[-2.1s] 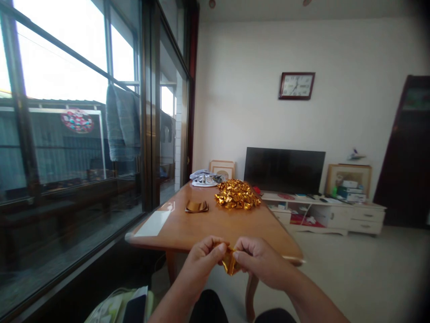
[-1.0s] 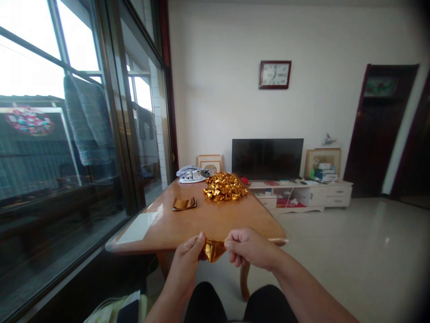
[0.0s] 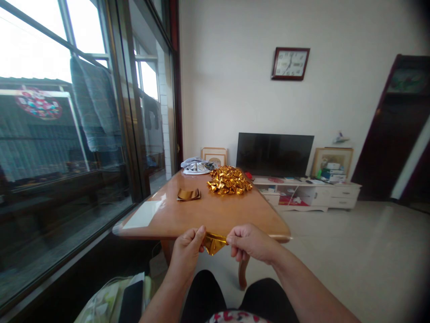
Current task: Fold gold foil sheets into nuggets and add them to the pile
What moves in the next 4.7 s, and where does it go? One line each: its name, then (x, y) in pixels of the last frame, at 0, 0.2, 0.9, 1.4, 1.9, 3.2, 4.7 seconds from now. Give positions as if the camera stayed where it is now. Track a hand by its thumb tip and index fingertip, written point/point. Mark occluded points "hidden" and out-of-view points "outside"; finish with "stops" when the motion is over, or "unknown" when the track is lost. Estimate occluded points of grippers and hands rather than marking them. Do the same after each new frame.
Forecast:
gold foil sheet: (214, 243) (202, 236) (214, 248) (216, 249) (219, 247) (215, 248) (215, 252)
left hand: (204, 228)/(203, 244) (194, 225)/(194, 240) (206, 229)/(209, 246) (209, 234)/(207, 247) (204, 232)/(207, 238) (211, 234)/(210, 237) unknown
right hand: (228, 239)/(231, 247) (233, 234)/(236, 241) (214, 240)/(218, 245) (215, 243)/(219, 247) (216, 239)/(221, 244) (214, 238)/(217, 244) (221, 244)/(222, 249)

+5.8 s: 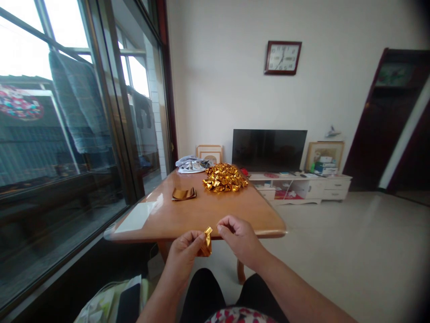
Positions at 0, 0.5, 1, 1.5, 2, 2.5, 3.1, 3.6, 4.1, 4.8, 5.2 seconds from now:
gold foil sheet: (206, 243) (208, 237) (210, 235) (212, 235) (213, 239) (215, 245) (214, 246) (215, 249) (215, 246) (210, 244) (210, 252)
left hand: (207, 235)/(207, 246) (207, 235)/(208, 238) (210, 235)/(210, 239) (210, 236)/(211, 238) (212, 237)/(213, 241) (213, 236)/(214, 245) (215, 237)/(216, 246) (216, 238)/(216, 248) (214, 237)/(216, 246) (200, 241)/(197, 250) (204, 245)/(204, 249)
right hand: (220, 227)/(219, 232) (217, 231)/(214, 233) (215, 229)/(214, 231) (217, 228)/(217, 234) (220, 228)/(219, 233) (218, 233)/(216, 232) (218, 234)/(218, 238) (218, 230)/(221, 238) (218, 229)/(221, 238) (222, 228)/(219, 234) (209, 246)/(211, 253)

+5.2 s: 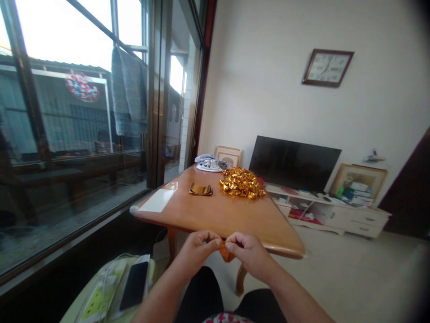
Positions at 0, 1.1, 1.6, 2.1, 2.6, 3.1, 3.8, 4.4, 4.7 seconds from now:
left hand: (222, 242)/(221, 246) (219, 236)/(218, 239) (220, 235)/(218, 239) (223, 235)/(218, 240) (223, 236)/(218, 241) (219, 231)/(217, 238) (222, 237)/(220, 244) (215, 233)/(214, 238) (215, 232)/(214, 239)

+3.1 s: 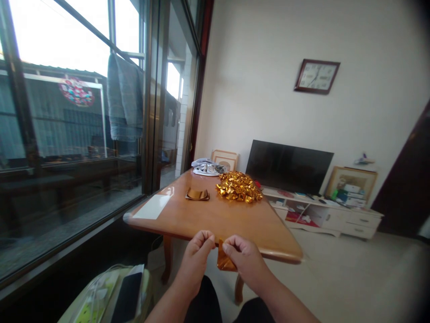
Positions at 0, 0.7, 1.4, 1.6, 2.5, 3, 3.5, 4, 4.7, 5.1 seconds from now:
gold foil sheet: (224, 257) (225, 264) (219, 257) (218, 255) (221, 253) (221, 249) stops
right hand: (225, 245)/(227, 254) (224, 249)/(227, 257) (224, 253)/(226, 260) (226, 252)/(225, 259) (235, 258)/(231, 258) (234, 253)/(228, 252) (233, 250)/(230, 245) (235, 247)/(231, 246) (235, 247)/(233, 251) (236, 242)/(235, 254)

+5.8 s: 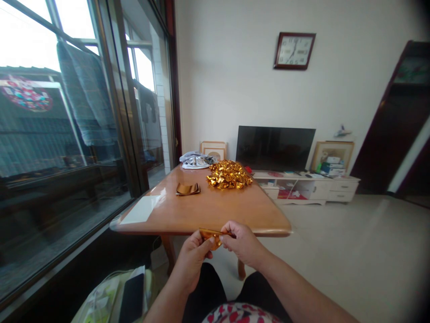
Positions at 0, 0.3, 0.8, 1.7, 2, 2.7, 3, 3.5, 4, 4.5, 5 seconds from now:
left hand: (216, 239)/(217, 235) (216, 237)/(216, 237) (218, 240)/(219, 235) (219, 241)/(218, 237) (217, 241)/(218, 237) (207, 237)/(205, 237) (206, 237)/(203, 239) (203, 234)/(199, 233) (204, 232)/(199, 230) stops
right hand: (222, 238)/(224, 238) (220, 235)/(223, 239) (221, 229)/(224, 238) (221, 235)/(224, 241) (223, 237)/(225, 242) (228, 245)/(224, 247) (230, 246)/(222, 247) (232, 239)/(229, 235) (225, 231)/(229, 235) stops

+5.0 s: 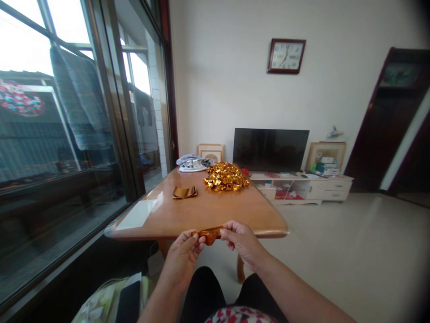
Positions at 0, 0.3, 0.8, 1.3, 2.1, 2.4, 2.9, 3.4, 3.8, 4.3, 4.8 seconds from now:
left hand: (200, 237)/(195, 233) (201, 237)/(196, 234) (198, 238)/(195, 236) (201, 240)/(198, 238) (204, 239)/(204, 239) (205, 238)/(206, 238) (207, 243)/(207, 238) (211, 238)/(208, 230) stops
right hand: (222, 231)/(224, 233) (223, 229)/(223, 228) (221, 232)/(220, 229) (218, 235)/(220, 232) (220, 237)/(221, 237) (222, 239)/(223, 237) (226, 235)/(222, 231) (228, 236)/(220, 231) stops

